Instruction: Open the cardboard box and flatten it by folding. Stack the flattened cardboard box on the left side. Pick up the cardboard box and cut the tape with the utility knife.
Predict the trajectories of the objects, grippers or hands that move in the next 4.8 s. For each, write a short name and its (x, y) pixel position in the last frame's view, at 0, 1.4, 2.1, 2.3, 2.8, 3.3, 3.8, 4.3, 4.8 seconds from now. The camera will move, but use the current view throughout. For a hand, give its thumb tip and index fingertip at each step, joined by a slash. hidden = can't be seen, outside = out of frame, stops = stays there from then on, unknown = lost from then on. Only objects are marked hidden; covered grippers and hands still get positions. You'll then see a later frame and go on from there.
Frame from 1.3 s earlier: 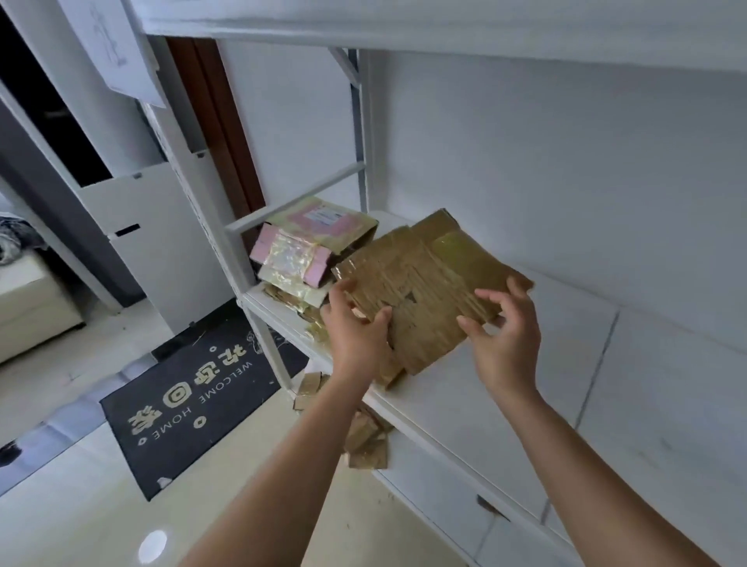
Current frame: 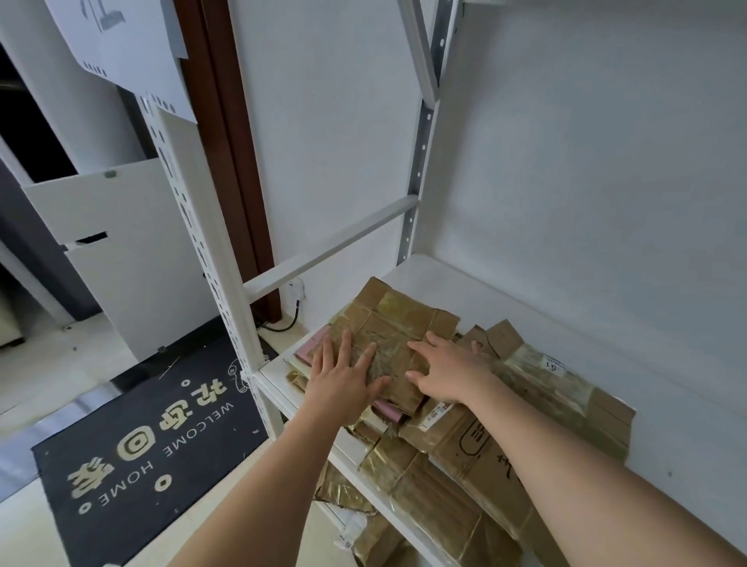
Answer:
flattened brown cardboard box: (385, 333) (481, 323) stops
left hand: (387, 373)/(371, 338) outside outside outside outside outside outside outside outside
right hand: (406, 369)/(408, 335) outside outside outside outside outside outside outside outside

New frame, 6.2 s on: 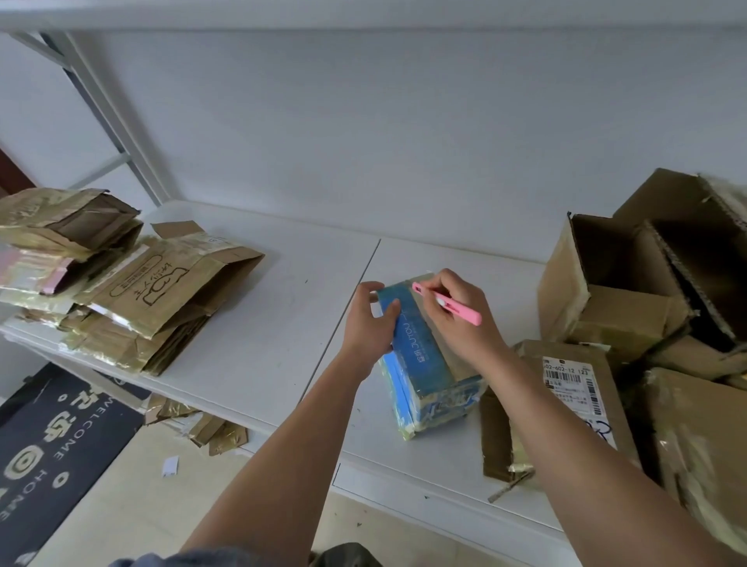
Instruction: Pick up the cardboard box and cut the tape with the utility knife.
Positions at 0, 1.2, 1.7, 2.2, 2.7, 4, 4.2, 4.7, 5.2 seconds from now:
blue printed cardboard box: (426, 360) (435, 366) (441, 356) (404, 374) (398, 375) (395, 375) (398, 380) (394, 371) (380, 363)
pink utility knife: (448, 304) (514, 421) (603, 426) (497, 373) (507, 372) (534, 417) (516, 355) (500, 383) (521, 366)
left hand: (394, 298)/(384, 287) (405, 322)/(394, 312) (410, 308)/(396, 297) (368, 336)/(382, 310) (423, 364)/(404, 319) (418, 364)/(404, 320) (421, 367)/(413, 330) (395, 348)/(369, 333) (408, 385)/(395, 317)
right hand: (422, 291)/(423, 294) (468, 396)/(476, 410) (552, 395)/(546, 404) (476, 344)/(471, 350) (473, 345)/(478, 355) (486, 379)/(492, 392) (483, 322)/(492, 332) (474, 353)/(477, 364) (496, 333)/(498, 341)

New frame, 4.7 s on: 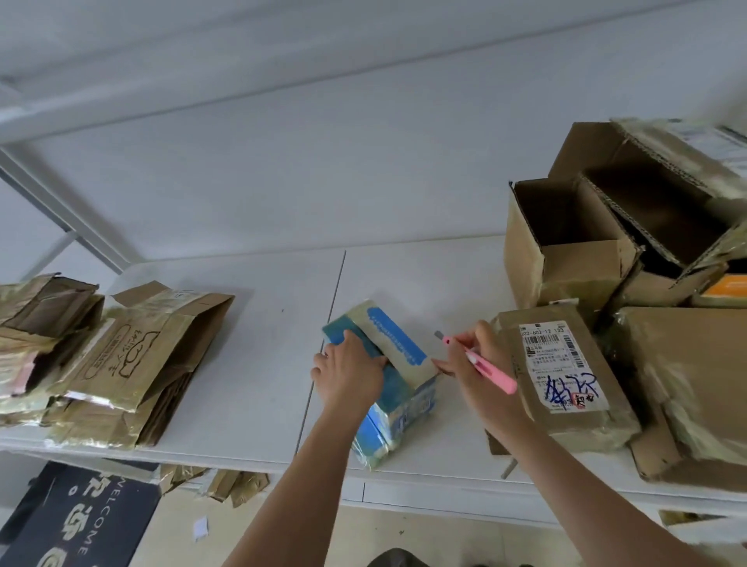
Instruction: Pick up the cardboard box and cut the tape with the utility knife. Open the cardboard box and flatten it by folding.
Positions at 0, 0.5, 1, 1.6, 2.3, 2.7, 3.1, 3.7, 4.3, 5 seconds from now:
blue printed cardboard box: (383, 376) (366, 373) (364, 361) (363, 361) (357, 361) (353, 361) (359, 365) (334, 383) (348, 376) (347, 378)
pink utility knife: (480, 364) (494, 342) (452, 329) (451, 326) (484, 342) (547, 371) (542, 357) stops
left hand: (377, 355)/(350, 346) (399, 387)/(371, 324) (388, 365)/(376, 321) (385, 362)/(374, 320) (383, 354)/(365, 315) (355, 327)/(340, 319) (350, 335)/(333, 365) (320, 371)/(315, 389) (323, 357)/(307, 338) (332, 359)/(310, 339)
right hand: (450, 340)/(457, 350) (465, 316)/(470, 323) (420, 316)/(427, 322) (420, 316)/(426, 325) (443, 332)/(454, 339) (529, 358)/(522, 317) (379, 358)/(385, 324) (330, 372)/(348, 350) (388, 347)/(378, 326) (368, 380)/(377, 335)

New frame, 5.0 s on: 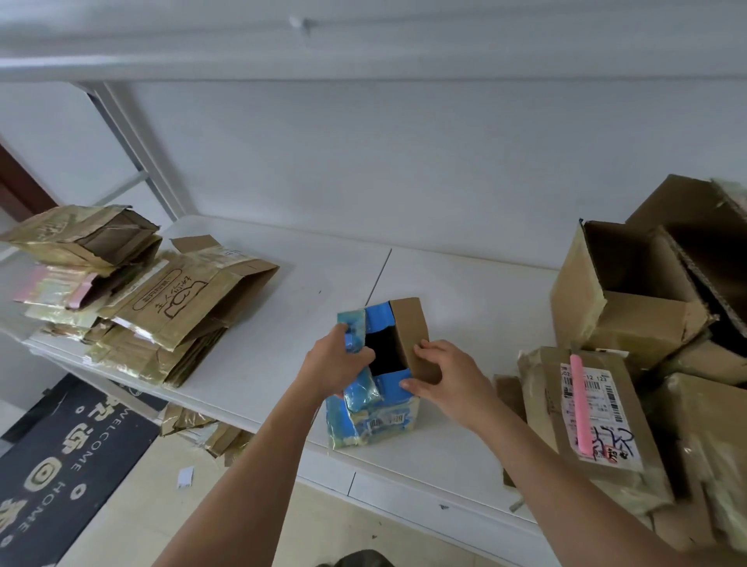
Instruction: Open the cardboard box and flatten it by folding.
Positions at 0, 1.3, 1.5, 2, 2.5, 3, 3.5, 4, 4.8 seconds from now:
blue printed cardboard box: (377, 372) (424, 360) (417, 361) (392, 347) (386, 373) (379, 355) (226, 289) (182, 300) (183, 299)
left hand: (368, 350)/(348, 325) (386, 312)/(380, 295) (399, 345)/(340, 301) (312, 378)/(335, 361) (350, 403)/(345, 370) (321, 342)/(318, 340) (180, 311)/(165, 317) (169, 325)/(154, 295) (175, 322)/(183, 301)
right hand: (399, 379)/(414, 338) (472, 339)/(481, 356) (473, 340)/(479, 360) (468, 367)/(437, 346) (405, 402)/(405, 377) (409, 396)/(410, 358) (270, 310)/(285, 273) (213, 314)/(225, 294) (205, 318)/(210, 297)

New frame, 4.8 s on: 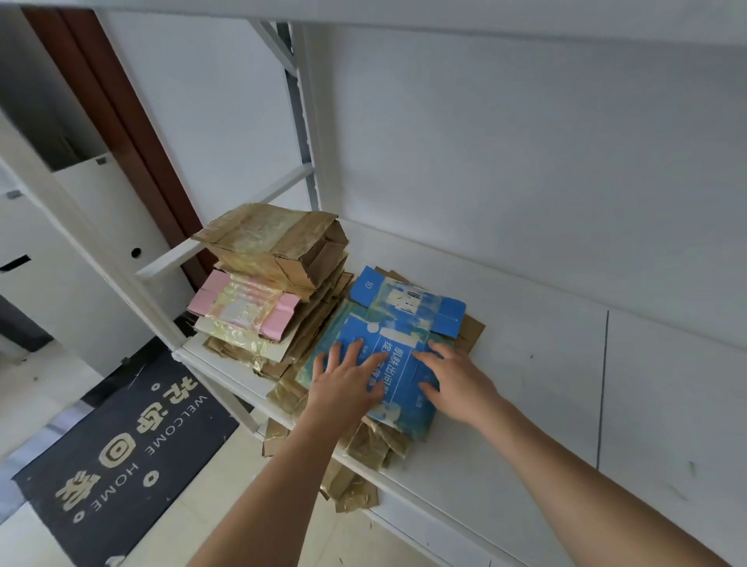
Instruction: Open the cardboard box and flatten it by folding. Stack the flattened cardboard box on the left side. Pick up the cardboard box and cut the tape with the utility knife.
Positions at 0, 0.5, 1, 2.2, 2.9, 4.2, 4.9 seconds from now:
blue printed cardboard box: (388, 345) (378, 322) stops
left hand: (383, 377)/(385, 346) (511, 351)/(493, 338) outside outside outside outside outside
right hand: (418, 377)/(414, 345) (568, 364)/(559, 342) outside outside outside outside outside

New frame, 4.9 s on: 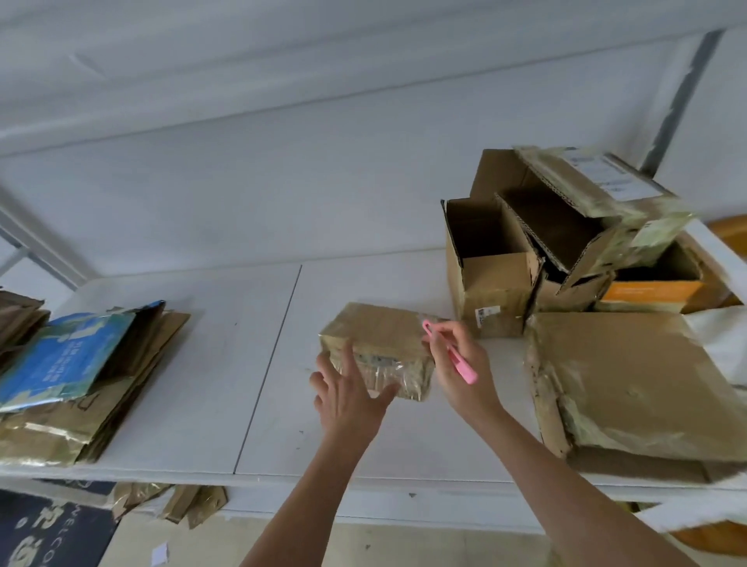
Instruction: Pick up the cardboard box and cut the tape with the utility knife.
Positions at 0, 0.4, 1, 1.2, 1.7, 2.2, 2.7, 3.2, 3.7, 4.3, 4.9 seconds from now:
pink utility knife: (451, 352) (438, 367) (440, 349) (458, 353) (467, 365) (462, 375) (500, 375) (466, 399) (458, 382) (450, 390) (459, 406)
small taped brown box with shipping label: (379, 348) (375, 341) (376, 377) (377, 374) (377, 371) (375, 375) (374, 373) (372, 388) (356, 377) stops
left hand: (395, 381)/(351, 340) (358, 377)/(326, 324) (353, 350)/(329, 344) (384, 359)/(385, 341) (410, 379)/(391, 342) (412, 380)/(391, 345) (402, 358)/(386, 337) (347, 366)/(321, 339) (379, 372)/(350, 331) (382, 383)/(350, 332) (377, 381)/(351, 333)
right hand: (433, 335)/(429, 336) (426, 351)/(420, 350) (424, 334)/(421, 335) (440, 341)/(436, 325) (432, 345)/(435, 348) (433, 361)/(437, 367) (458, 357)/(464, 367) (440, 368)/(442, 373) (430, 353)/(433, 346) (424, 365)/(423, 369) (421, 377)/(420, 385)

